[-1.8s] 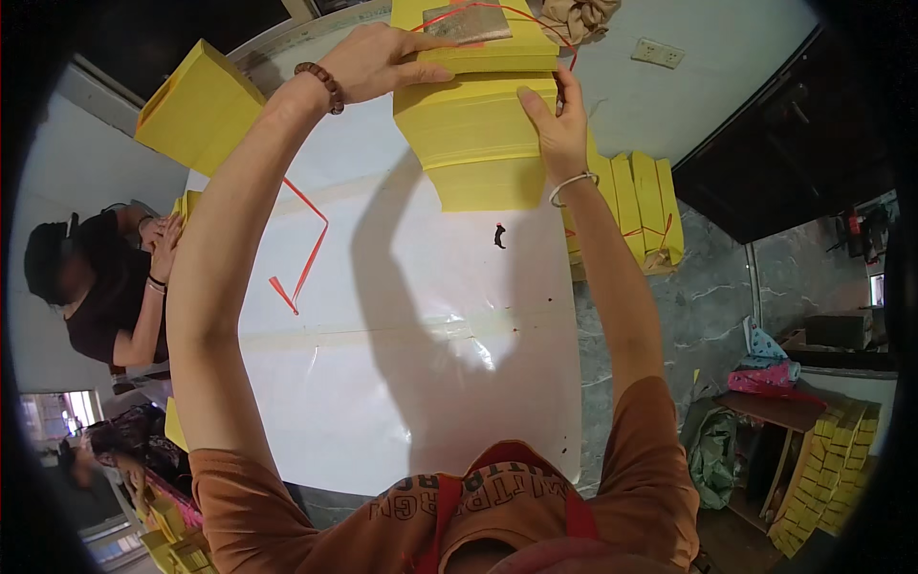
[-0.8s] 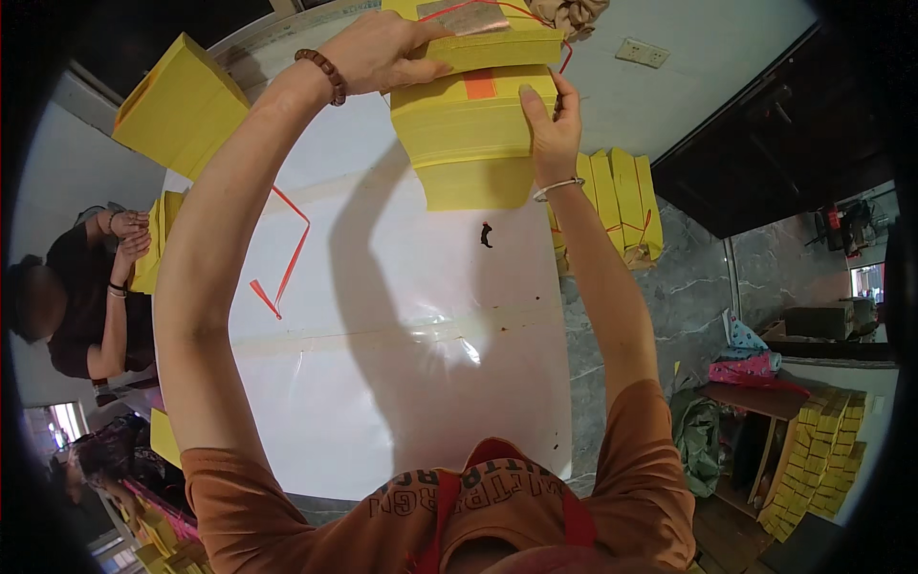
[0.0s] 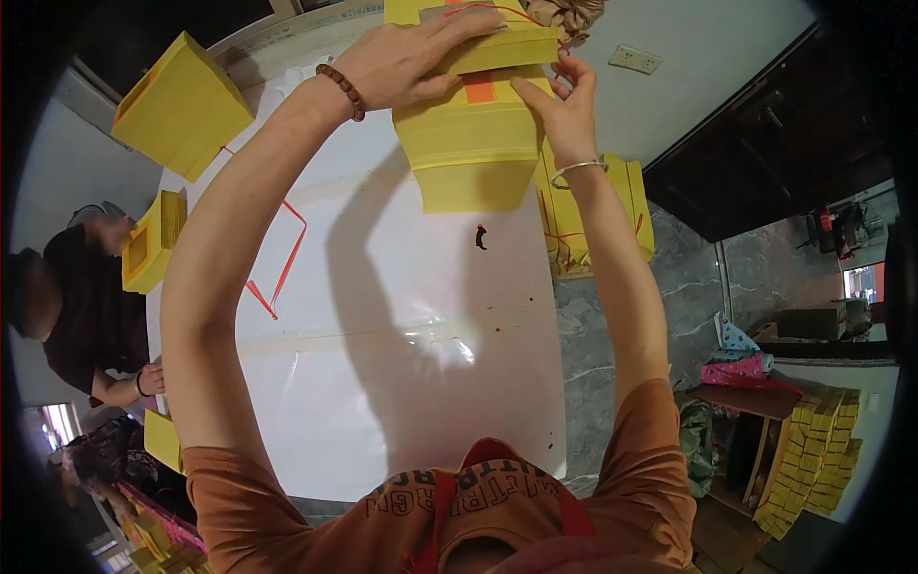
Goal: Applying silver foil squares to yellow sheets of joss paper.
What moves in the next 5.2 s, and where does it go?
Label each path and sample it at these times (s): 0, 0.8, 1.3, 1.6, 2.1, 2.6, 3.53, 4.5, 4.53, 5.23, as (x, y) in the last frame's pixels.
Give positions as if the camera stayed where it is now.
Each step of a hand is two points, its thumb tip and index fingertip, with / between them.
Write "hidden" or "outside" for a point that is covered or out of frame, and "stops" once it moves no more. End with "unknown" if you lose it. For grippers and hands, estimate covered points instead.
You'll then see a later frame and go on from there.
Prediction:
small stack of yellow joss paper with silver foil: (480, 26) (488, 63) (490, 60) (487, 55) (493, 61) (491, 61) (486, 58) (481, 35) (483, 33) outside
left hand: (461, 91)/(486, 21) (440, 117)/(487, 82) (438, 115)/(486, 80) (452, 110)/(508, 81) (436, 110)/(499, 81) (440, 126)/(508, 54) (446, 102)/(495, 6) (474, 109)/(495, 30) (475, 107)/(499, 29) outside
right hand: (516, 79)/(548, 58) (498, 145)/(535, 77) (499, 130)/(535, 73) (501, 114)/(527, 68) (494, 126)/(549, 74) (439, 184)/(465, 123) (458, 201)/(450, 166) (504, 129)/(514, 95) (505, 130)/(514, 95) (496, 156)/(494, 118)

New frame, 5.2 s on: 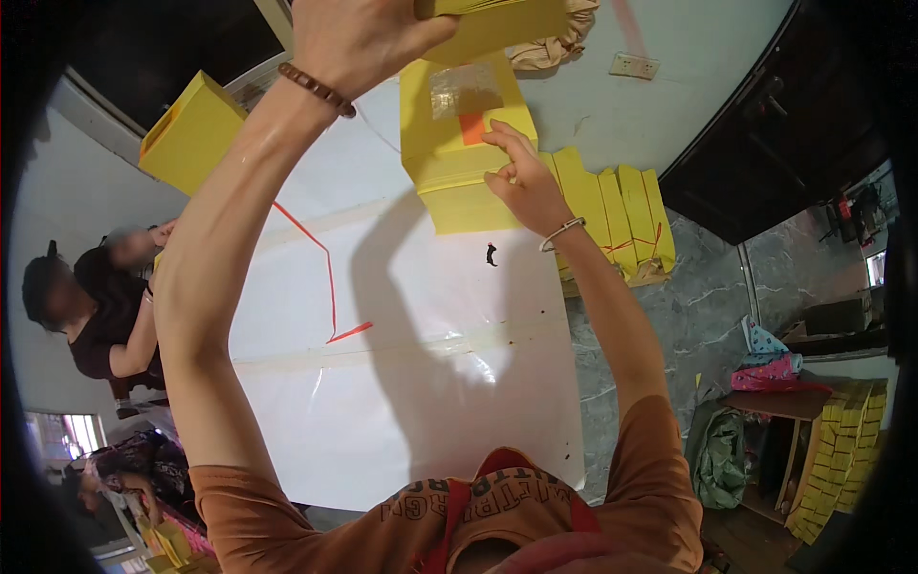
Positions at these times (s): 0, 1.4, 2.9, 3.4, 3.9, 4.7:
small stack of yellow joss paper with silver foil: (488, 22) (367, 411) (402, 420) stops
long red plastic tying string: (628, 29) (476, 335) (518, 88) (516, 114) (604, 54) (528, 59)
left hand: (457, 11)/outside (379, 462)/(390, 451) outside/(390, 4) (572, 24)/(566, 23) (586, 33)/(588, 27) (500, 51)/(512, 47)
right hand: (490, 176)/(485, 140) (535, 344)/(520, 286) (542, 169)/(527, 188) (556, 118)/(547, 114) (526, 47)/(513, 68) (519, 50)/(521, 41)

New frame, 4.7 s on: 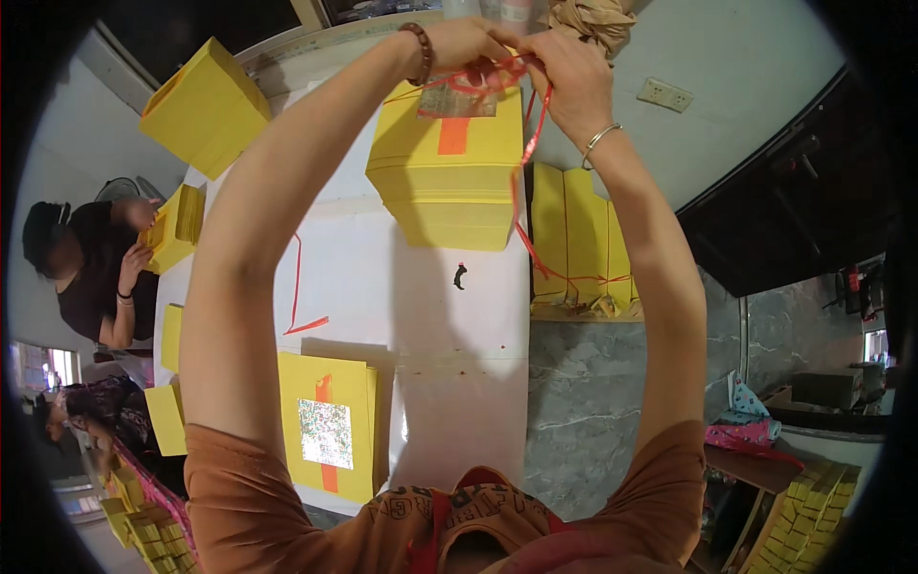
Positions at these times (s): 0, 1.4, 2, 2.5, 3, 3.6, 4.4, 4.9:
long red plastic tying string: (525, 69) (526, 83) (511, 83) (504, 85) (497, 79) (508, 311) stops
left hand: (503, 56)/(521, 53) (540, 64)/(579, 51) (500, 98)/(501, 98) (523, 77)/(537, 74) (508, 52)/(508, 50) (218, 243)/(230, 229) (326, 399)/(304, 364) (325, 412)/(312, 372)
right hand: (523, 58)/(526, 47) (519, 81)/(507, 76) (528, 81)/(525, 70) (534, 78)/(543, 69) (535, 93)/(545, 90) (574, 264)/(566, 254) (369, 420)/(389, 383) (373, 419)/(393, 384)

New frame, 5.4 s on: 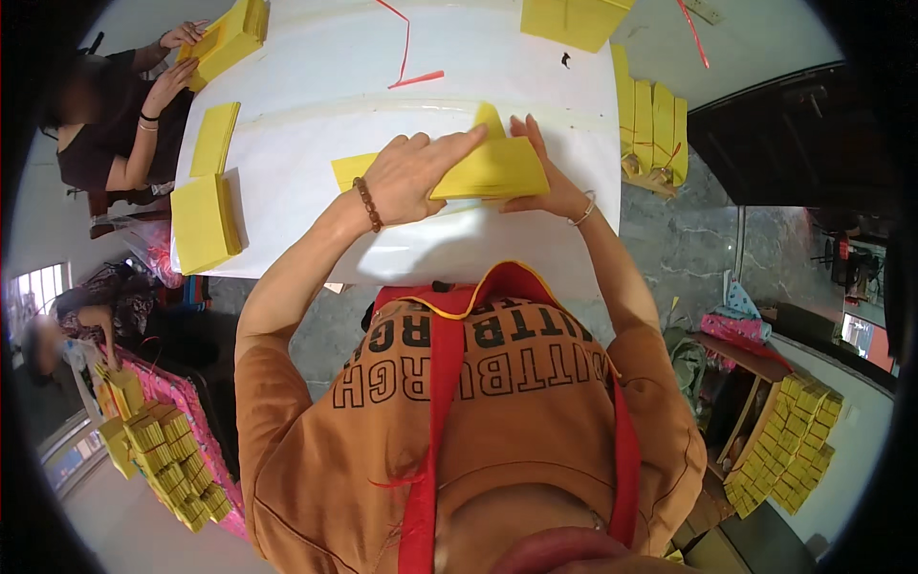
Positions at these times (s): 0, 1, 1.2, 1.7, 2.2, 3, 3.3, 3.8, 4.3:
small stack of yellow joss paper with silver foil: (459, 169) (440, 194) (437, 178) (448, 177) (445, 169) (449, 165) (443, 179) (418, 175) (429, 169)
left hand: (437, 197)/(480, 127) (389, 252)/(369, 172) (401, 217)/(374, 161) (411, 213)/(393, 163) (406, 215)/(360, 138) (402, 208)/(381, 162) (408, 195)/(375, 172) (398, 201)/(368, 202) (414, 197)/(384, 212)
right hand: (505, 213)/(525, 117) (512, 212)/(520, 154) (509, 198)/(520, 137) (509, 217)/(532, 127) unknown

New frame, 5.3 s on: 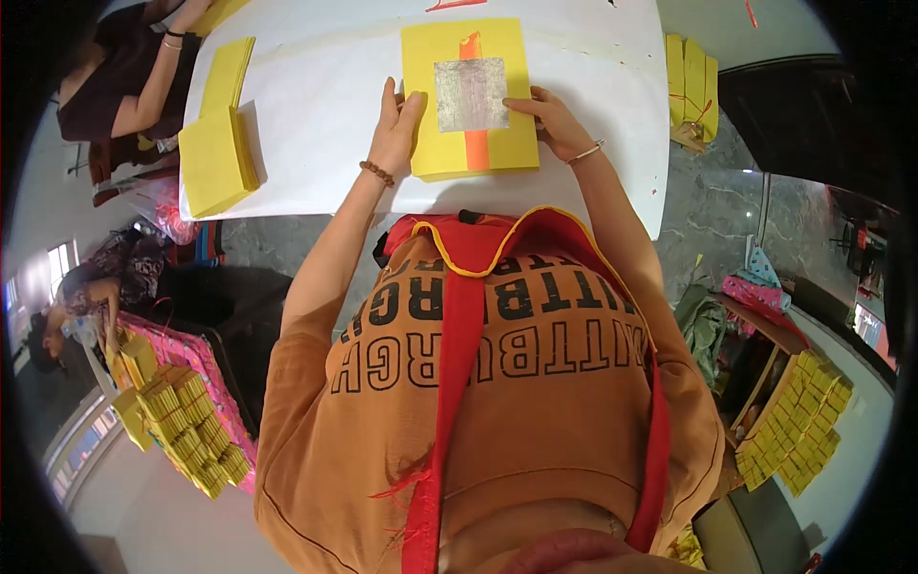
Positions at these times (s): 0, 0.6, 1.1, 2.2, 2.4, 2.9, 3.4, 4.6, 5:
small stack of yellow joss paper with silver foil: (470, 98) (473, 108) (479, 120) stops
left hand: (418, 96)/(390, 85) (427, 111)/(410, 85) (434, 123)/(415, 95) (456, 193)/(464, 163) (454, 182)/(456, 168) (451, 156)/(444, 154) (448, 152)/(444, 154) (447, 173)/(450, 158) (419, 163)/(438, 138)
right hand: (508, 101)/(507, 92) (514, 114)/(507, 112) (522, 122)/(536, 114) (516, 190)/(513, 174) (518, 189)/(514, 169) (517, 186)/(516, 157) (518, 182)/(518, 152) (528, 163)/(524, 150) (526, 167)/(526, 144)

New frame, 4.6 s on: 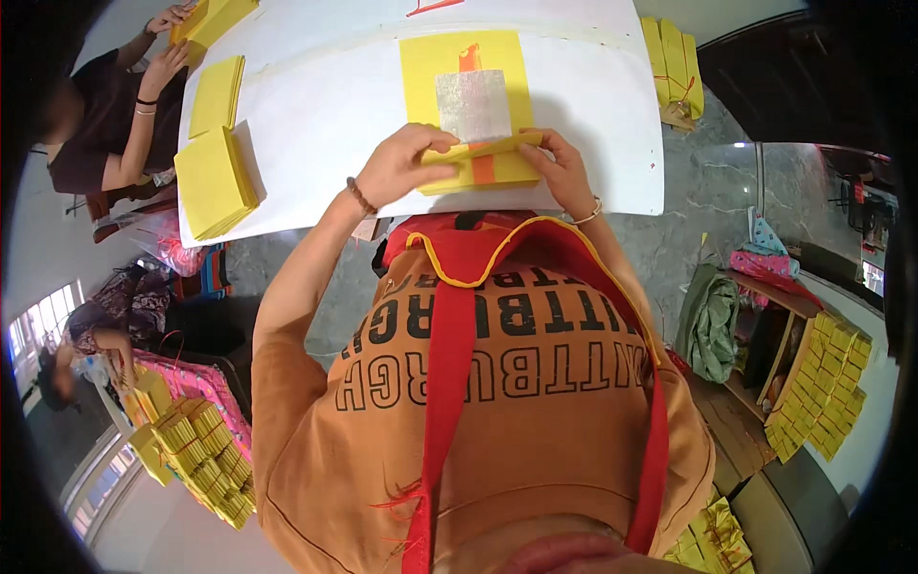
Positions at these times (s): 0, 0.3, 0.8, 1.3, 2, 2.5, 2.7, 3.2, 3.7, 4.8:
red plastic string with a bent end: (422, 7) (422, 7) (422, 7) (422, 7) (422, 7) (422, 7) (422, 7) (422, 7) (422, 7) outside
left hand: (446, 166)/(447, 152) (417, 162)/(433, 134) (412, 148)/(431, 127) (420, 160)/(428, 145) (418, 117)/(419, 132) (419, 111)/(412, 121) (420, 108)/(403, 101) (491, 128)/(485, 89) (470, 125)/(474, 91) outside
right hand: (525, 149)/(519, 137) (523, 153)/(520, 131) (526, 151)/(503, 128) (525, 158)/(514, 146) (511, 114)/(513, 96) (511, 113)/(513, 95) (511, 112)/(513, 93) (510, 115)/(515, 95) (449, 135)/(459, 88) (441, 144)/(454, 104)

